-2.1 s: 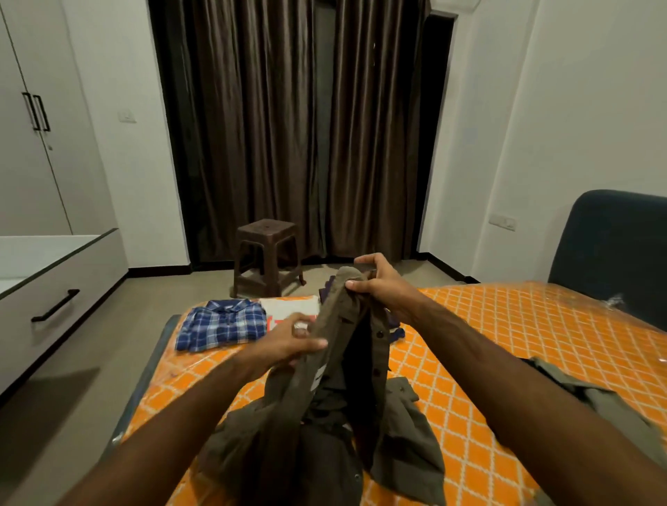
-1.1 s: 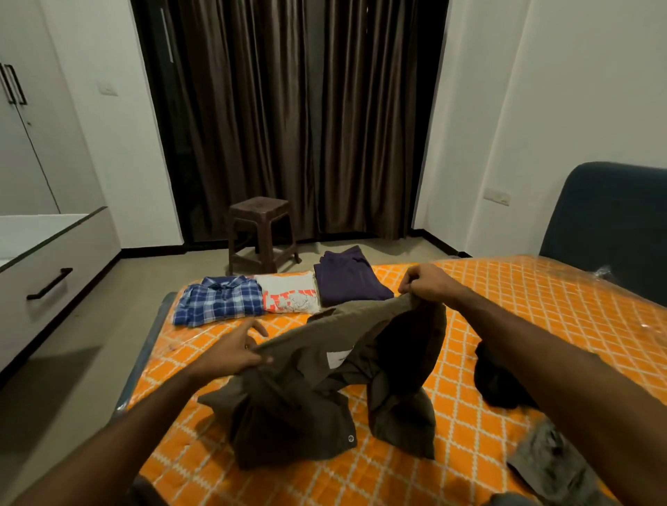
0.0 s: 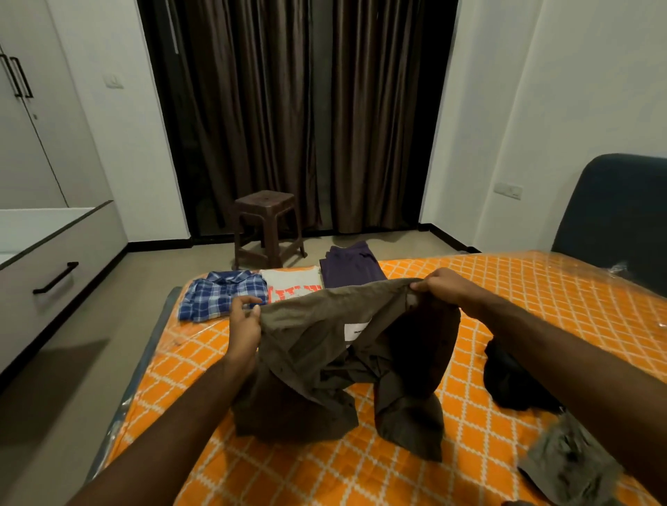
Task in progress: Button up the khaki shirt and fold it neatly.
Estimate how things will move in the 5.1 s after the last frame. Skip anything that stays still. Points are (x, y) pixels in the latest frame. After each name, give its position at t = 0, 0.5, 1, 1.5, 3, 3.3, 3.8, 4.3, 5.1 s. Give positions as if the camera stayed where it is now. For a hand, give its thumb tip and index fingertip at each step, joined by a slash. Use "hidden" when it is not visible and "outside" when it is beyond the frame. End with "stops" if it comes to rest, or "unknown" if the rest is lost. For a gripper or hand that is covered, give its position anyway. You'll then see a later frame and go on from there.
khaki button-up shirt: (344, 365) (341, 362) (343, 346) (353, 245) (318, 203) (322, 202) (326, 208) (329, 206) (343, 225)
left hand: (255, 305)/(260, 299) (267, 296)/(260, 297) (262, 282)/(272, 278) (257, 106)/(283, 114) outside outside (303, 2)/outside outside (256, 126)/(263, 122)
right hand: (409, 285)/(419, 298) (411, 287)/(421, 287) (412, 255)/(389, 248) (453, 73)/(444, 89) (378, 3)/(380, 4) outside (354, 38)/outside outside outside

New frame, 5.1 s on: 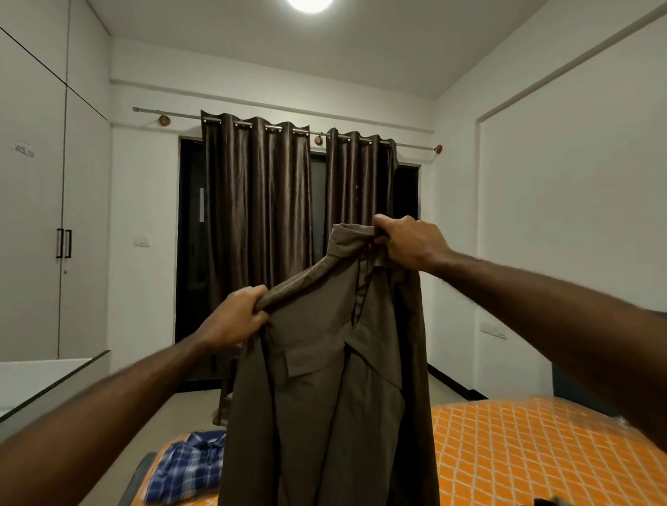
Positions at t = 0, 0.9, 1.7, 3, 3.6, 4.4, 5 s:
khaki button-up shirt: (333, 396) (372, 468) outside outside outside outside outside
left hand: (265, 312)/(271, 311) (229, 372)/(247, 362) outside outside outside outside outside
right hand: (379, 234)/(378, 233) (400, 291)/(401, 298) (396, 445)/(395, 442) outside outside outside outside

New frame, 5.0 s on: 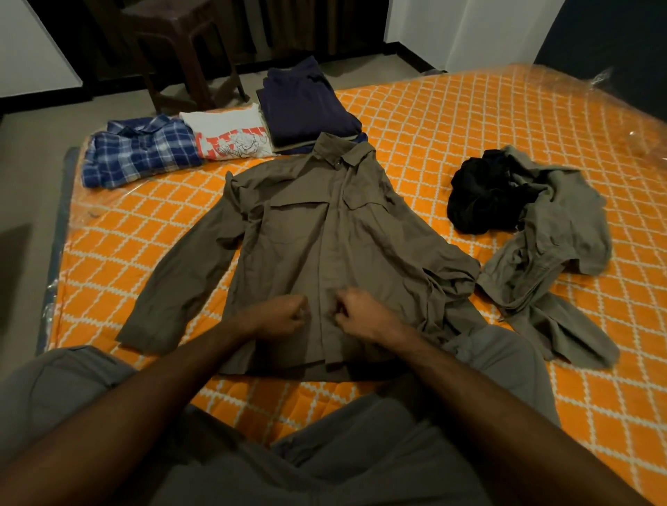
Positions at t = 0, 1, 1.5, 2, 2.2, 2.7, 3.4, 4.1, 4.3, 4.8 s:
khaki button-up shirt: (323, 256) (334, 254) (334, 255) (334, 256) (329, 257) (330, 259) (333, 253) stops
left hand: (301, 321)/(296, 319) (348, 302)/(322, 288) (332, 305)/(321, 303) (332, 298)/(326, 299) (332, 295)/(328, 298) (335, 299)/(332, 300) (327, 280)/(333, 283) (339, 269)/(324, 267) (332, 267)/(327, 267) (332, 266)/(328, 270)
right hand: (334, 317)/(341, 307) (383, 280)/(376, 278) (351, 293)/(352, 293) (353, 289)/(356, 290) (386, 275)/(390, 278) (336, 299)/(337, 303) (348, 265)/(352, 272) (347, 274)/(351, 266) (344, 272)/(347, 264) (342, 269)/(344, 261)

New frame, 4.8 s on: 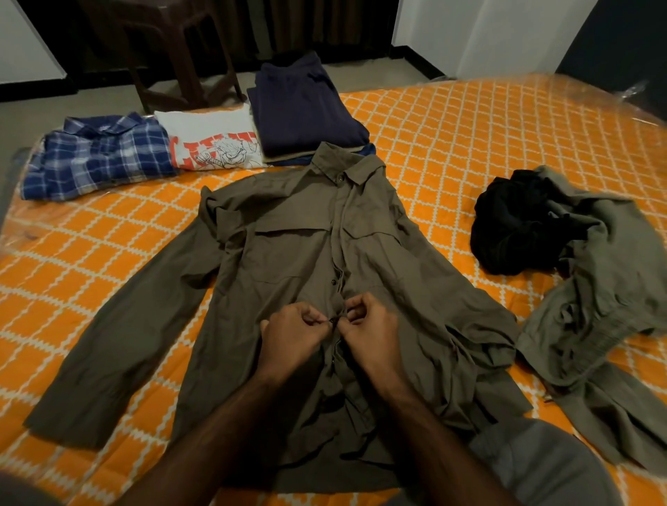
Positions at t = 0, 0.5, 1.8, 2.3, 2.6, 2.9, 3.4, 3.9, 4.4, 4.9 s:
khaki button-up shirt: (333, 295) (332, 296) (339, 299) (338, 300) (337, 302) (336, 304) stops
left hand: (330, 318)/(324, 324) (332, 317)/(327, 320) (339, 283)/(317, 281) (329, 284)/(326, 283) (331, 283)/(328, 283) (331, 287)/(329, 284) (347, 282)/(347, 277) (330, 280)/(329, 278) (336, 284)/(334, 284) (340, 290)/(337, 297)
right hand: (343, 322)/(345, 311) (335, 321)/(346, 312) (348, 289)/(357, 281) (347, 285)/(351, 287) (342, 284)/(346, 285) (338, 284)/(338, 281) (344, 293)/(336, 298) (352, 280)/(345, 286) (343, 281)/(342, 282) (342, 287)/(337, 287)

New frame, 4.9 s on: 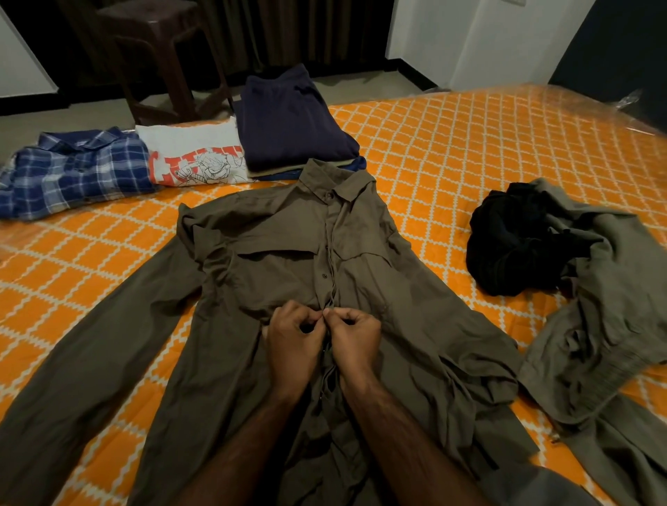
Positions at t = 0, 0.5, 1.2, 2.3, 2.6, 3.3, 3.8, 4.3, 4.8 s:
khaki button-up shirt: (325, 336) (325, 321) (327, 323) (329, 324) (330, 324) (333, 326) (330, 330) (331, 313) (335, 313)
left hand: (326, 316)/(322, 324) (323, 262)/(311, 259) (324, 282)/(322, 280) (320, 275)/(322, 274) (322, 274)/(324, 272) (332, 275)/(331, 278) (331, 280)/(332, 281) (330, 226)/(330, 226) (333, 258)/(322, 241)
right hand: (328, 312)/(323, 313) (324, 271)/(336, 262) (339, 280)/(335, 281) (345, 281)/(340, 280) (341, 267)/(339, 280) (339, 277)/(342, 280) (338, 288)/(337, 281) (334, 240)/(346, 235) (348, 251)/(351, 251)

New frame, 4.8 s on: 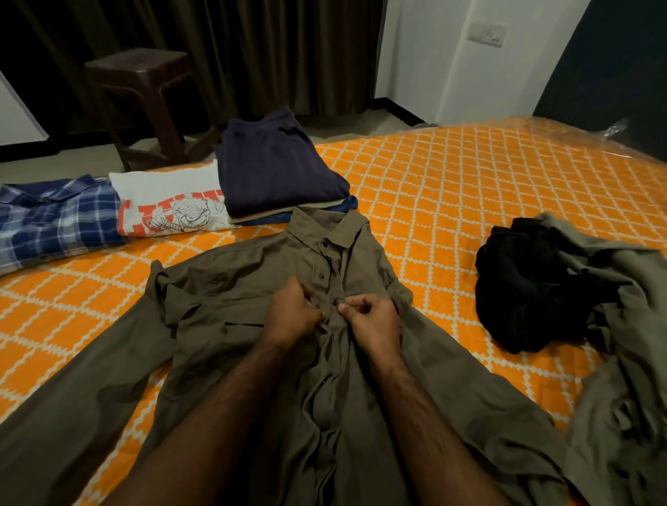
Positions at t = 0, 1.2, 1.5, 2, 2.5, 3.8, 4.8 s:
khaki button-up shirt: (328, 381) (322, 378) (324, 375) (331, 372) (329, 374) (326, 343) (324, 337)
left hand: (324, 313)/(311, 293) (314, 306)/(311, 296) (316, 262)/(308, 255) (321, 281)/(317, 277) (320, 278)/(316, 274) (319, 238)/(318, 234) (318, 231)/(321, 229)
right hand: (341, 305)/(344, 304) (325, 308)/(328, 313) (317, 264)/(335, 269) (341, 281)/(338, 276) (328, 280)/(328, 277) (345, 252)/(337, 245) (331, 246)/(329, 238)

